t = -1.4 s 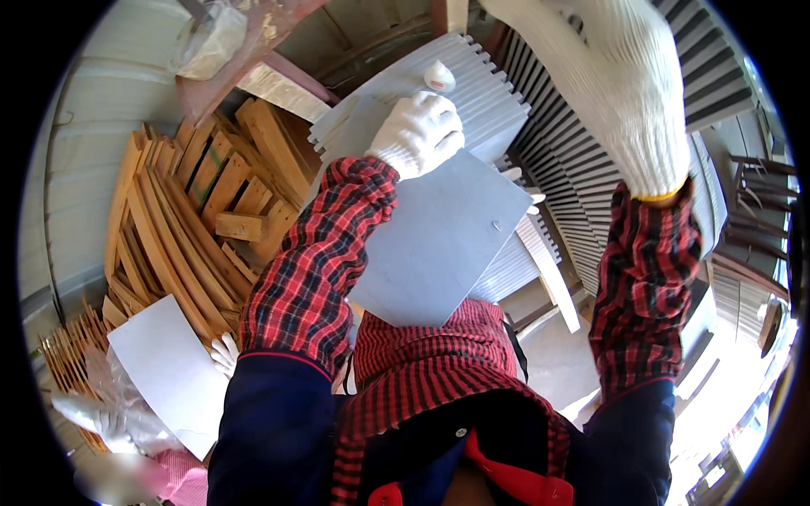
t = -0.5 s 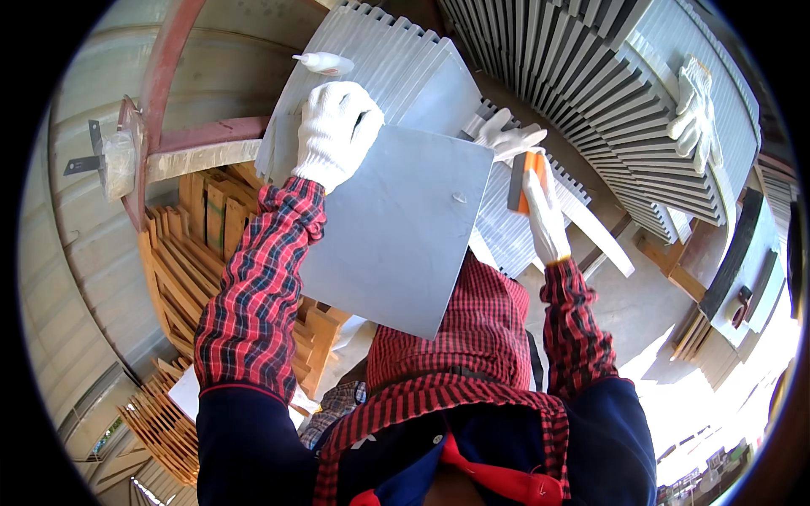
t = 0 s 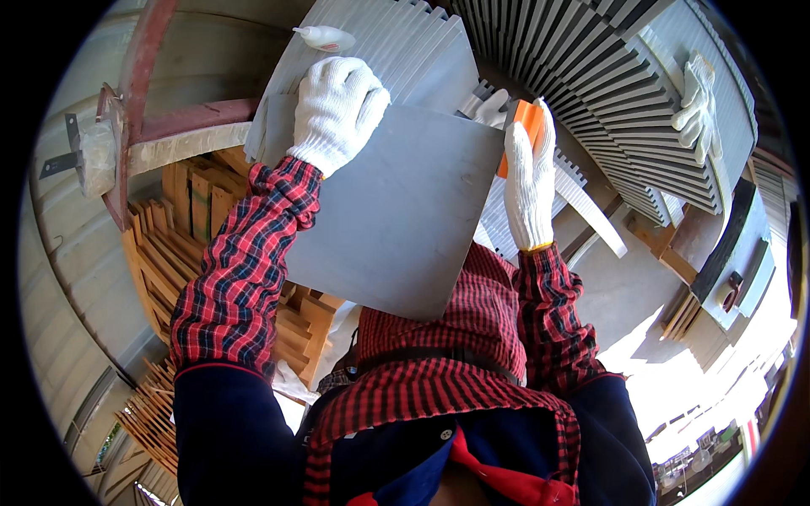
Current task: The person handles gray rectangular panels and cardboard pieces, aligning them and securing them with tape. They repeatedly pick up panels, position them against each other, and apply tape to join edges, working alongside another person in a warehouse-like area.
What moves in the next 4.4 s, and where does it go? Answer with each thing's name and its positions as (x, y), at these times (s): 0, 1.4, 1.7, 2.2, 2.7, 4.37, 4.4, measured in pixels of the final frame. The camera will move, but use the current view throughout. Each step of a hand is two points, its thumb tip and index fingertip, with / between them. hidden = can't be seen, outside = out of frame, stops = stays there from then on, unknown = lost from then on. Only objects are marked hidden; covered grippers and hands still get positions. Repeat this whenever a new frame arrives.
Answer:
orange sanding block: (521, 133) (510, 134) (496, 131) (575, 137) (498, 141) (517, 160) (517, 160)
left hand: (380, 96)/(375, 84) (375, 108)/(373, 95) (375, 109)/(371, 95) (368, 107)/(367, 95) (356, 95)/(356, 87) (380, 89)/(378, 79) (381, 89)/(379, 78)
right hand: (512, 136)/(534, 115) (500, 137)/(493, 111) (489, 132)/(485, 110) (566, 139)/(572, 125) (512, 142)/(517, 118) (469, 172)/(451, 164) (466, 167)/(448, 161)

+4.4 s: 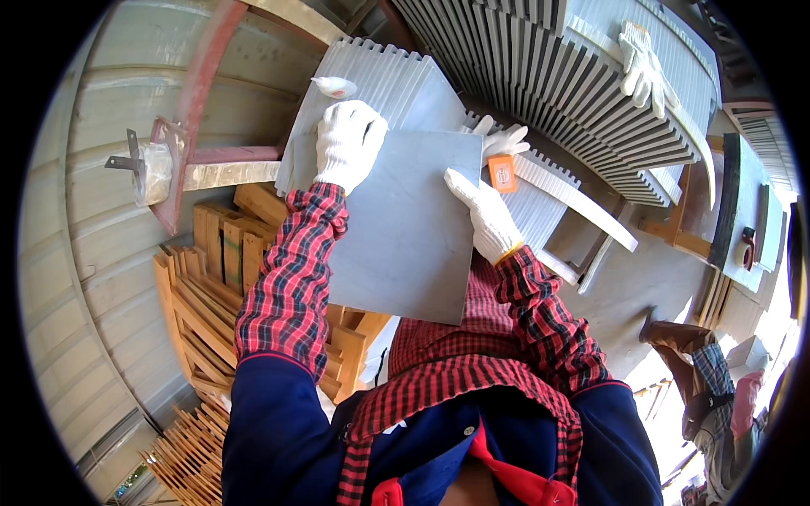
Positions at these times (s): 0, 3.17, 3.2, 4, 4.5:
gray square panel: (402, 225) (536, 337) (534, 334) (491, 273) (483, 265)
left hand: (378, 126)/(375, 117) (465, 323)/(470, 296) (463, 325)/(467, 297) (438, 292)/(440, 271) (427, 284)/(438, 276)
right hand: (455, 175)/(442, 177) (581, 360)/(578, 344) (582, 355)/(578, 339) (561, 273)/(546, 256) (557, 267)/(546, 247)

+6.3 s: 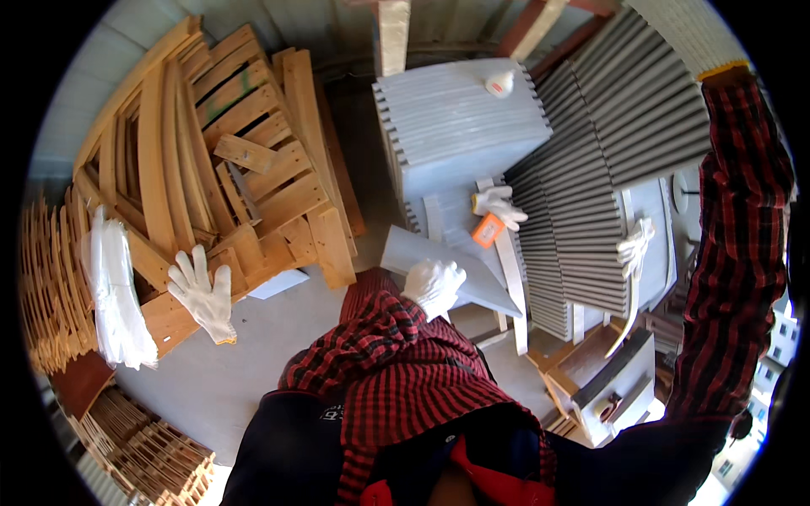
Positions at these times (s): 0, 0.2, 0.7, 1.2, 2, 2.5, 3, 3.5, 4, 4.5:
gray square panel: (456, 269) (456, 272) (451, 282) (445, 284) (443, 285) (452, 286) (444, 287) stops
thin metal scraper blade: (551, 125) (575, 181) (512, 266) (498, 280) (440, 278) (500, 287) (477, 307) (481, 318) (480, 315) (480, 308)
left hand: (453, 292)/(452, 279) (448, 289)/(450, 276) (434, 293)/(438, 284) (428, 298)/(438, 284) (424, 292)/(456, 273) (425, 298)/(438, 289) (420, 304)/(438, 291) stops
right hand: outside (601, 211)/(600, 202) (528, 292)/(518, 296) (522, 299)/(513, 299) (468, 285)/(464, 282) (517, 298)/(507, 288) (493, 314)/(483, 307) (501, 325)/(490, 319) (499, 323)/(490, 314) (495, 317)/(487, 309)

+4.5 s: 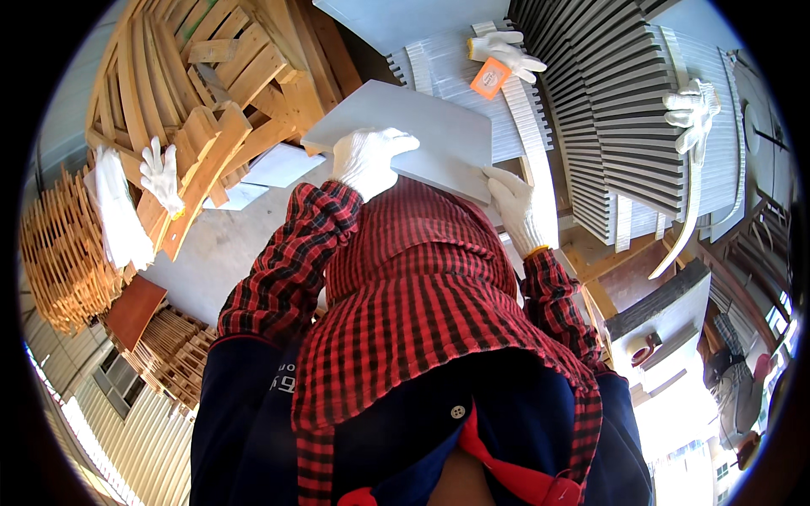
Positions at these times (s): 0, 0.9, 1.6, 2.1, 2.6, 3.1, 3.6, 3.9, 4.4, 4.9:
gray square panel: (413, 137) (413, 139) (415, 133) (424, 126) (434, 122) (452, 119) (443, 116) (427, 120) (407, 140) (474, 369)
thin metal scraper blade: (481, 175) (467, 184) (493, 179) (515, 101) outside hidden hidden hidden hidden hidden
left hand: (384, 162)/(410, 144) (384, 160)/(411, 142) (397, 161)/(421, 146) (413, 145)/(427, 135) (419, 138)/(434, 129) (446, 132)/(446, 127) (434, 117)/(440, 112) (429, 124)/(437, 111) (412, 137)/(431, 122) (458, 219)/(464, 212)
right hand: (493, 184)/(486, 175) (487, 189)/(479, 179) (503, 181)/(492, 174) (587, 147)/(577, 163) outside unknown

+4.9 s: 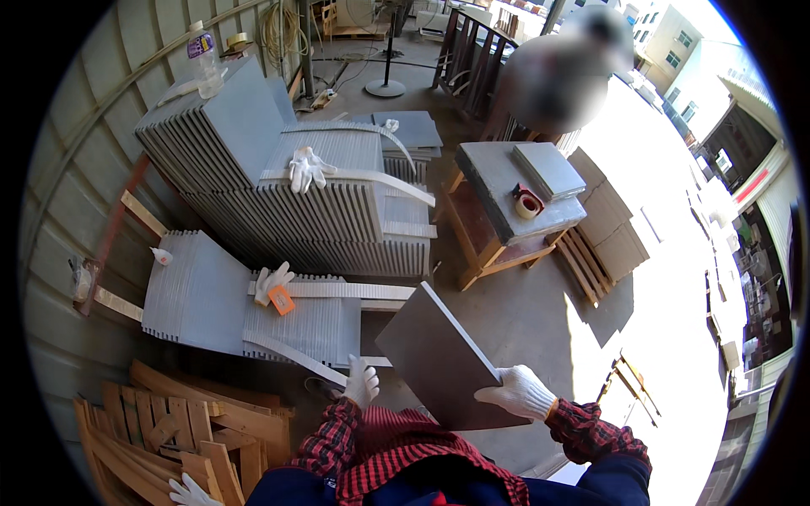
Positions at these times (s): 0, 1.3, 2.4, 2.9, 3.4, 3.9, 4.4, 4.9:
gray square panel: (445, 361) (594, 359) (542, 204) (488, 166) stops
left hand: (359, 359)/(364, 357) (575, 335)/(551, 331) (490, 189)/(486, 197) (442, 155)/(441, 167) (444, 163)/(440, 172) (461, 161)/(447, 148) (510, 186)/(511, 181) (457, 197)/(446, 200)
right hand: (479, 393)/(484, 388) (603, 411)/(600, 412) (584, 207)/(572, 211) (529, 174)/(520, 163) (519, 174)/(512, 169) (513, 182)/(513, 183) (524, 182)/(520, 186) (584, 194)/(581, 196)

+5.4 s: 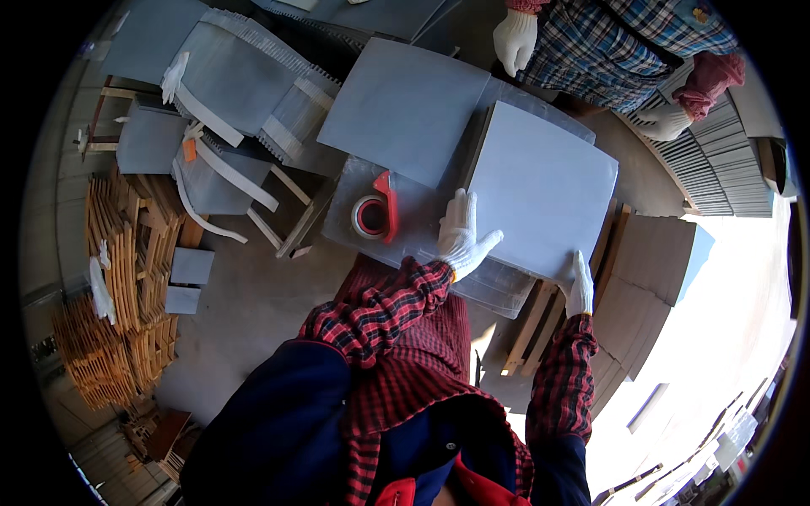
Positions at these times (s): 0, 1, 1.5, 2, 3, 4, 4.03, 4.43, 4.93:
stack of gray panels: (538, 196) (541, 220) (560, 248) (531, 248) (524, 240) (471, 293) (468, 295) (400, 419) hidden
left hand: (497, 234)/(467, 191) (498, 246)/(458, 210) (501, 256)/(476, 227) (500, 224)/(508, 189) (517, 304)/(542, 291) (545, 246)/(562, 239) (539, 254)/(558, 246) (367, 414)/(379, 407) (355, 455)/(360, 449)
right hand: (581, 254)/(576, 251) (576, 281)/(565, 278) (578, 325)/(589, 320) (491, 295)/(552, 311) (524, 295)/(530, 262) (347, 353)/(349, 349) (347, 352)/(350, 346) (332, 385)/(336, 380) (287, 387)/(286, 377)

